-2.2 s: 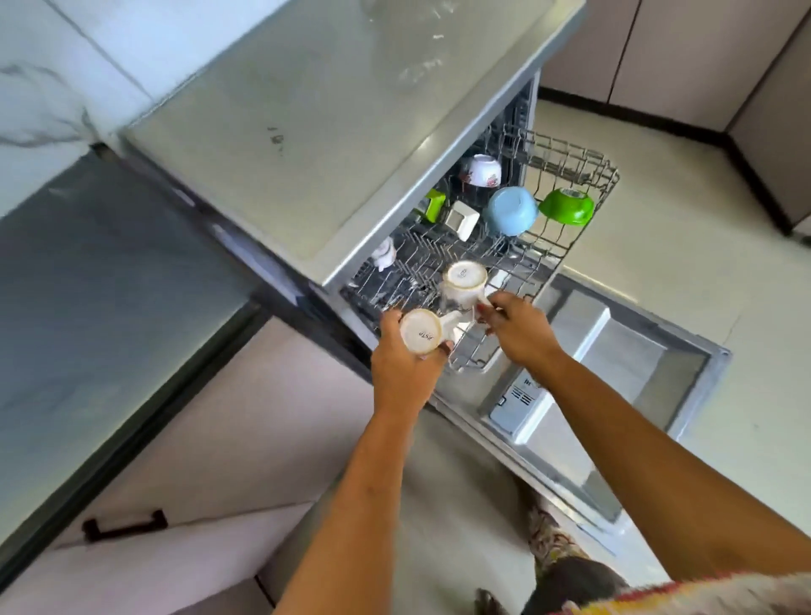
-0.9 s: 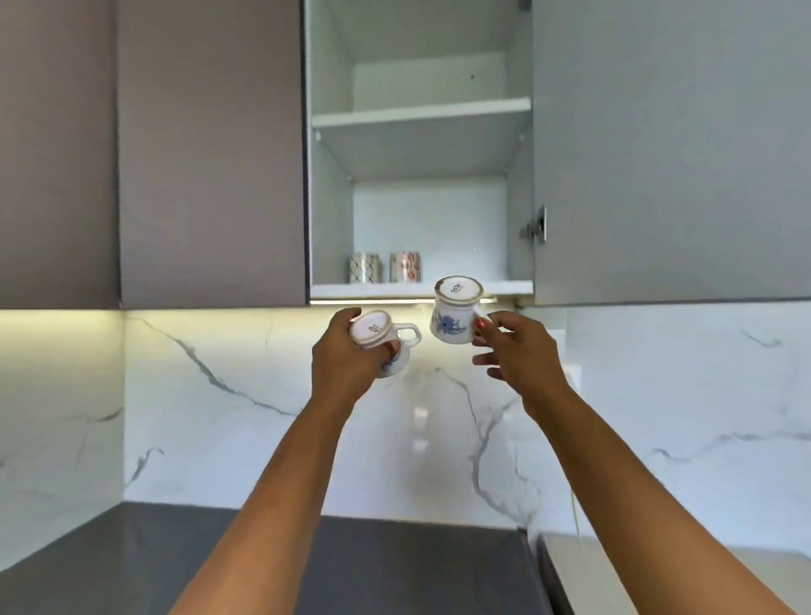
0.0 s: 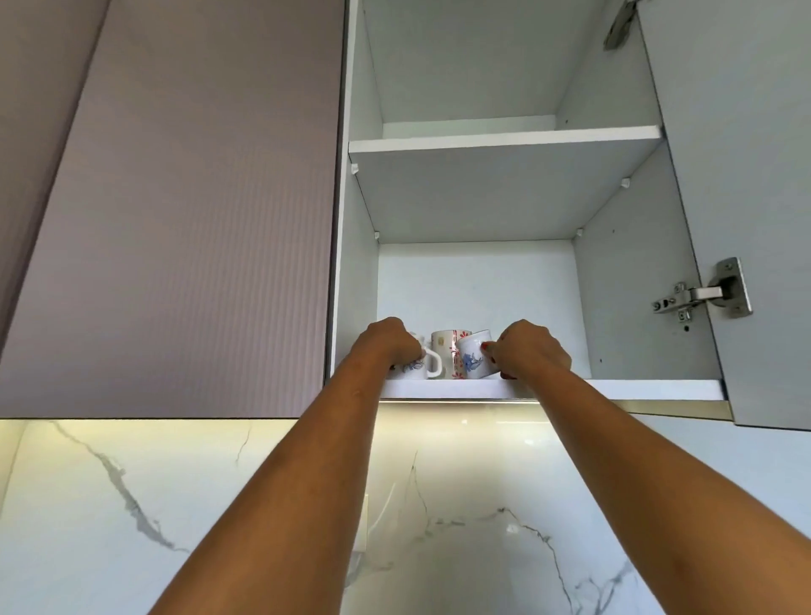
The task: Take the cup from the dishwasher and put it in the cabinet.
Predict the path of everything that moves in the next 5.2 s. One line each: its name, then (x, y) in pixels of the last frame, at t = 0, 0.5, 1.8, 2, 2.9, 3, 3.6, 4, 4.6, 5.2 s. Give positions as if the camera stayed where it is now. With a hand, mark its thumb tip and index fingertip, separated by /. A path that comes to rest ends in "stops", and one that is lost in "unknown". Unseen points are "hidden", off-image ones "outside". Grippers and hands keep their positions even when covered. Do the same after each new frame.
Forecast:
white mug with blue flowers: (476, 355) (454, 360) (446, 364) (445, 364) (445, 364) (444, 364) (444, 363) (442, 362) (440, 361) (449, 362)
left hand: (418, 361)/(408, 360) (412, 360)/(393, 348) (395, 365)/(390, 340) (396, 366)/(393, 341) (399, 366)/(394, 340) (397, 367)/(394, 340) (395, 368)/(394, 341) (396, 365)/(403, 345) (393, 363)/(407, 331) (389, 367)/(396, 331)
right hand: (489, 345)/(504, 358) (449, 363)/(459, 369) (457, 366)/(440, 347) (455, 366)/(438, 349) (456, 367)/(437, 353) (456, 368)/(437, 353) (453, 370)/(440, 357) (442, 373)/(437, 351) (445, 369)/(442, 352) (481, 361)/(476, 338)

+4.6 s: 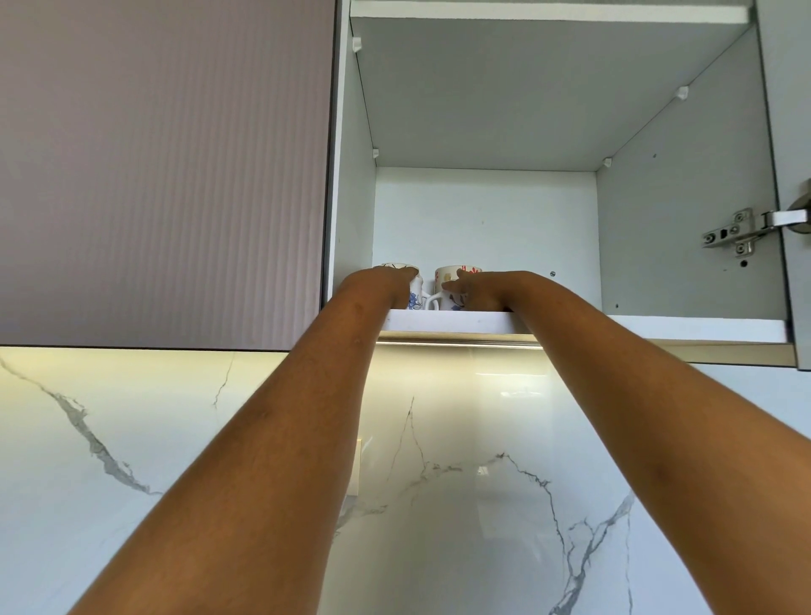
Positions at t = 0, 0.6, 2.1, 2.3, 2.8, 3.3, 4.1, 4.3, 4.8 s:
white mug with blue flowers: (451, 297) (470, 294) stops
right hand: (457, 306)/(451, 288) (503, 296)/(495, 270) unknown

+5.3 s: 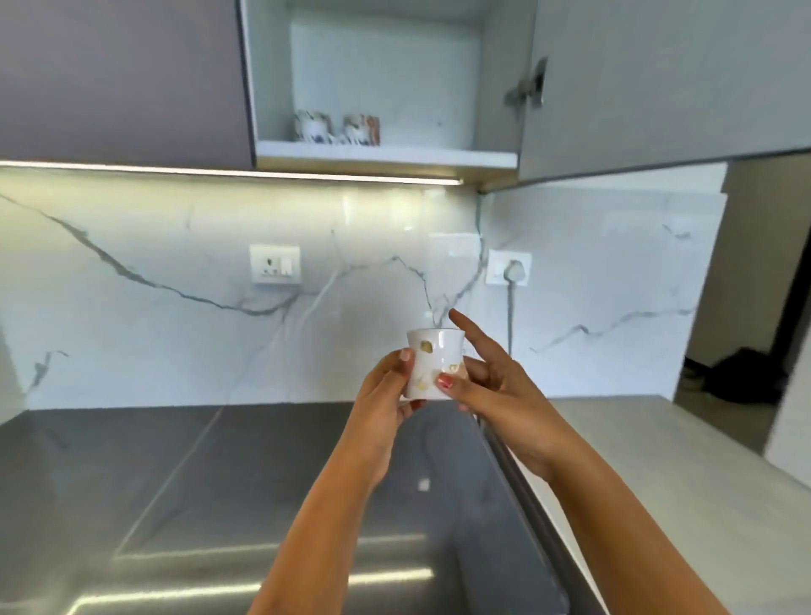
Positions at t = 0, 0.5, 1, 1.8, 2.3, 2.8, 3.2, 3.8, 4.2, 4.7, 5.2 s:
white mug with gold and orange print: (435, 363) (391, 132) (338, 121) (338, 135) (334, 135) (335, 135) (333, 134) (333, 133) (333, 133) hidden hidden
left hand: (415, 348)/(436, 355) (350, 146)/(372, 129) (311, 132)/(325, 120) (314, 141)/(327, 114) (314, 140)/(326, 114) (311, 136)/(319, 105) (317, 137)/(327, 116) (309, 131)/(320, 104) (350, 169)/(367, 138) (539, 417)/(567, 394) outside
right hand: (435, 381)/(447, 310) (372, 140)/(391, 95) (324, 120)/(344, 107) (345, 116)/(345, 120) (354, 132)/(338, 116) (369, 128)/(357, 117) (361, 130)/(349, 119) (367, 126)/(355, 118) (373, 183)/(361, 178) (552, 428)/(542, 410) outside

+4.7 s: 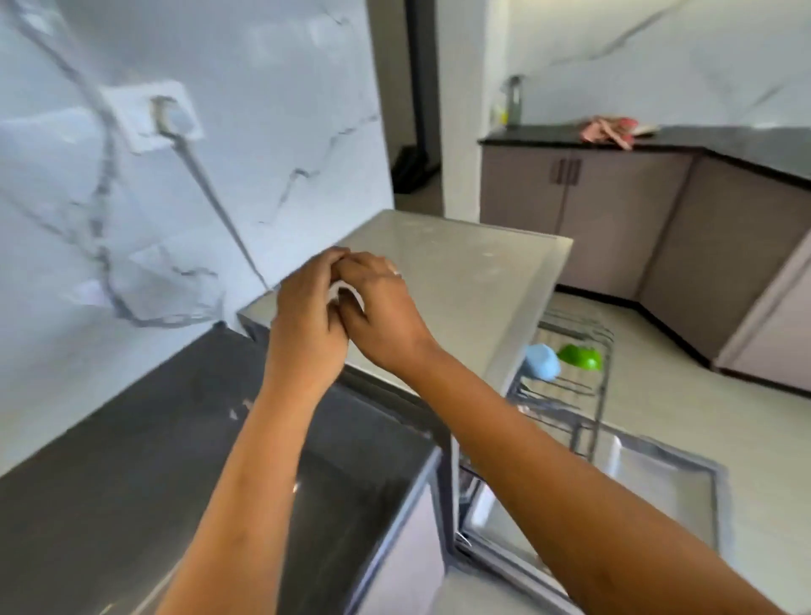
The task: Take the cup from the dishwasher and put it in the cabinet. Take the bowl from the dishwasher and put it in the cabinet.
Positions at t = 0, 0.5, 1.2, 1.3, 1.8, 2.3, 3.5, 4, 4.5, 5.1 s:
light blue bowl: (541, 363) (541, 363) (541, 363) (541, 363) (541, 363) (543, 357) (535, 381) (554, 425) outside hidden
round green bowl: (580, 358) (580, 358) (580, 358) (580, 358) (580, 358) (571, 355) (562, 370) (591, 406) (566, 612) hidden
left hand: (327, 301)/(341, 252) (655, 447)/(650, 409) (560, 391)/(554, 378) (553, 382)/(547, 369) (550, 366)/(531, 345) (562, 370)/(533, 339) (561, 399)/(523, 364) (599, 438)/(531, 407) outside unknown
right hand: (350, 305)/(325, 290) (677, 438)/(649, 419) (613, 402)/(593, 393) (603, 392)/(585, 384) (592, 360)/(579, 345) (576, 371)/(565, 342) (565, 391)/(555, 352) (607, 441)/(573, 382) outside/(517, 563) unknown

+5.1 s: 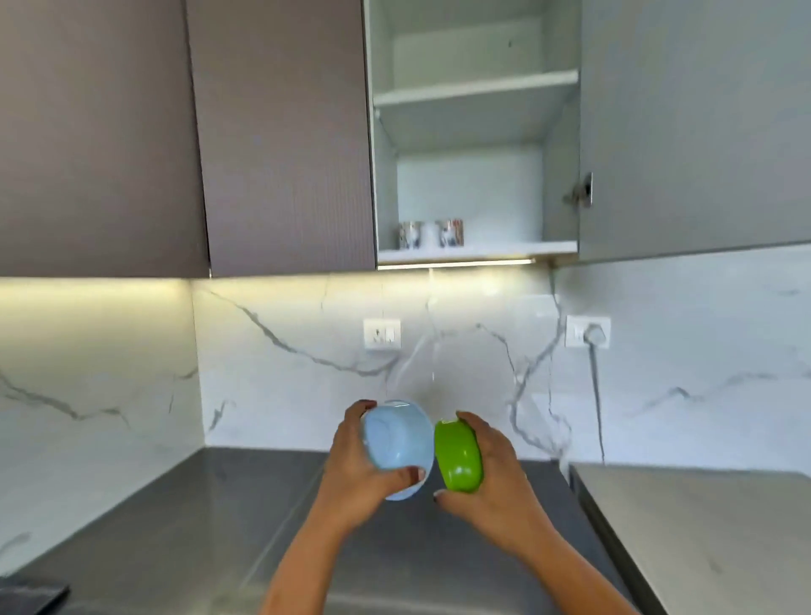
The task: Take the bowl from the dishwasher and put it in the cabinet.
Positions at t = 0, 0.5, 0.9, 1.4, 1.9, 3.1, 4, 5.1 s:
light blue bowl: (398, 444) (466, 258) (467, 234) (477, 232) (486, 242) stops
round green bowl: (459, 455) (529, 239) (506, 210) (510, 229) (521, 232) (525, 239) stops
left hand: (423, 476)/(385, 406) (482, 275)/(447, 227) (480, 245)/(462, 208) (491, 234)/(477, 216) (504, 242)/(485, 233) (474, 235)/(491, 237) (476, 241)/(483, 240) (610, 524)/(603, 501)
right hand: (438, 499)/(455, 410) (501, 281)/(519, 222) (495, 235)/(506, 189) (507, 242)/(515, 219) (514, 246)/(518, 227) (535, 243)/(528, 237) (533, 236)/(531, 236) (621, 511)/(607, 491)

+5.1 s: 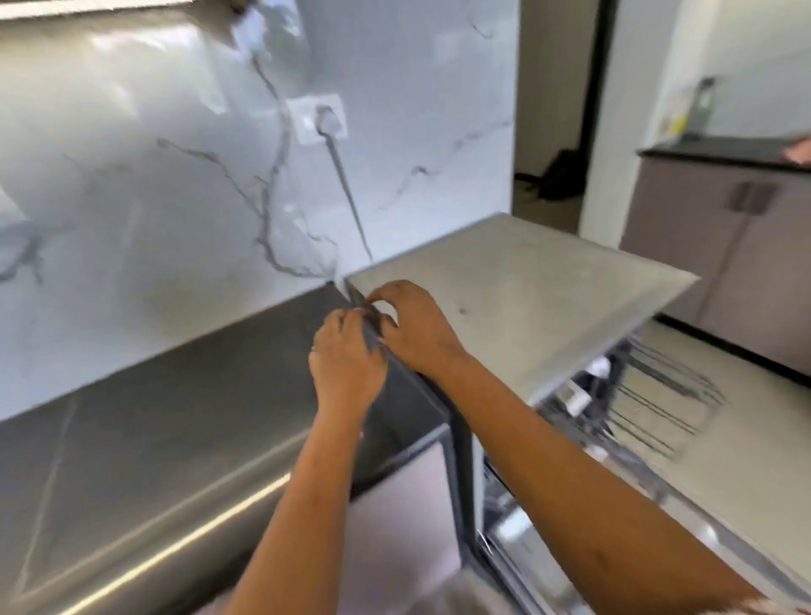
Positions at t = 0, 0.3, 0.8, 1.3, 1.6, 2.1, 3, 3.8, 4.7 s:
white bowl with red flowers: (598, 366) (598, 366) (598, 366) (598, 366) (598, 366) (590, 358) (614, 449) outside outside
left hand: (376, 339)/(365, 317) (518, 392)/(515, 368) (612, 427)/(611, 412) (573, 397)/(555, 380) (581, 404)/(553, 377) (585, 403)/(553, 375) (654, 478)/(589, 433) outside outside
right hand: (383, 321)/(366, 306) (531, 382)/(515, 356) (647, 411)/(633, 394) (614, 384)/(616, 370) (582, 369)/(601, 358) (574, 357)/(605, 362) (633, 449)/(615, 430) outside outside

